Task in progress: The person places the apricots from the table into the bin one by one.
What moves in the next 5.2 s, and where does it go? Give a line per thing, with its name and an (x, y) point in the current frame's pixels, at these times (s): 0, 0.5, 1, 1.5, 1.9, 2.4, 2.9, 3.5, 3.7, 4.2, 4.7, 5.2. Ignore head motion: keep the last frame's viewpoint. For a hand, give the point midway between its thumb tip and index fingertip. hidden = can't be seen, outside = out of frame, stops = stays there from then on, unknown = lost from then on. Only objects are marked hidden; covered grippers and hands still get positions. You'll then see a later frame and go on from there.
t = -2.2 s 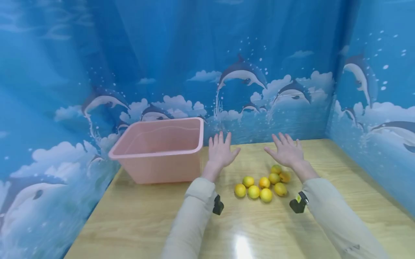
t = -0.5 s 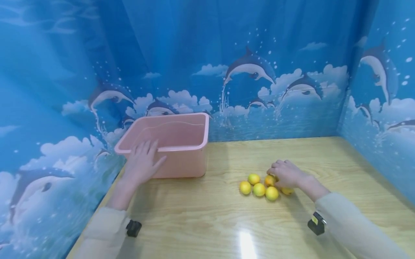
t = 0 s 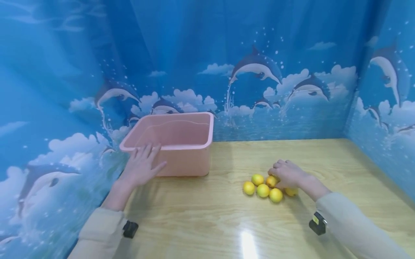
orange-yellow apricot: (272, 181) (268, 168) (258, 161) (245, 153) (234, 146) (218, 135) (201, 133) hidden hidden hidden hidden hidden
right hand: (271, 181) (267, 169) (257, 163) (244, 154) (234, 147) (216, 137) (200, 136) (202, 135) (209, 136) (230, 151) (243, 173) (248, 187)

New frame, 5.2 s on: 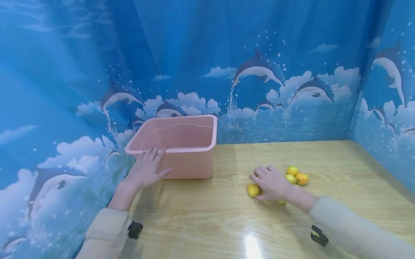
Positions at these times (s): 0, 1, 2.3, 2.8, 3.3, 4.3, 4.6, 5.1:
yellow apricot: (254, 190) (252, 188) (239, 157) (229, 146) (217, 138) hidden hidden hidden
right hand: (253, 189) (250, 189) (238, 160) (228, 148) (215, 140) (201, 137) (213, 139) (234, 151)

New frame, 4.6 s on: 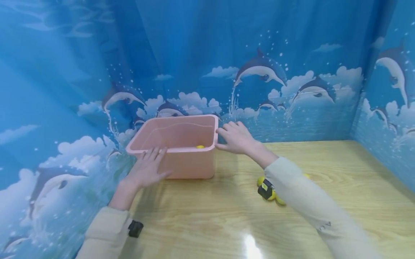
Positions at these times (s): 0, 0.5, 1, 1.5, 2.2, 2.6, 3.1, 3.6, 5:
yellow apricot: (262, 182) (262, 182) (262, 182) (262, 182) (264, 182) (263, 182) (263, 178) (261, 174) (240, 152)
right hand: (215, 139) (235, 151) (252, 167) (261, 178) (262, 182) (263, 182) (262, 179) (260, 175) (238, 154)

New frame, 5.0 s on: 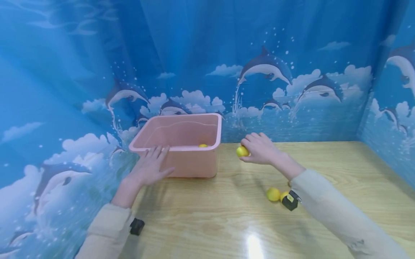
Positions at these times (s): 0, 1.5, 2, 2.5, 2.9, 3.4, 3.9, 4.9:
yellow apricot: (243, 152) (211, 133) (204, 135) hidden hidden hidden hidden hidden
right hand: (241, 154) (210, 135) (203, 137) (206, 134) (220, 138) (240, 147) (255, 162) (269, 189)

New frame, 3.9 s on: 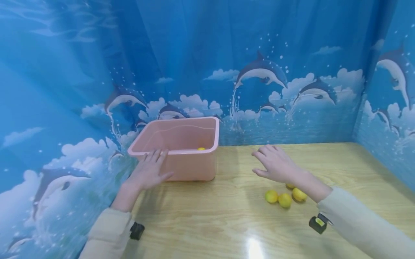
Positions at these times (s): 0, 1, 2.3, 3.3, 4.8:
yellow apricot: (272, 196) (272, 196) (267, 195) (257, 172) (225, 140)
right hand: (253, 163) (267, 190) (267, 196) (256, 174) (224, 142)

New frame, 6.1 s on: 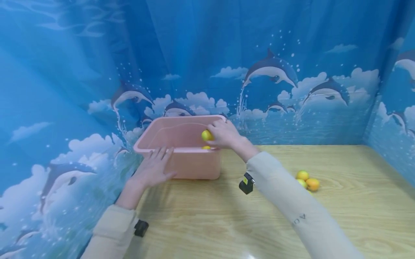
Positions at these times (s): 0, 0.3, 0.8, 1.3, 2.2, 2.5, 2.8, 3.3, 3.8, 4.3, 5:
yellow apricot: (207, 135) (200, 138) (188, 142) (176, 147) stops
yellow apricot: (286, 202) (286, 202) (286, 202) (286, 202) (286, 202) (286, 202) (286, 202) (286, 202) (286, 201) (282, 199) (274, 192)
right hand: (206, 137) (205, 137) (218, 139) (234, 147) (272, 163) (279, 173) (283, 183) (285, 196) (286, 201) (281, 201) (273, 194)

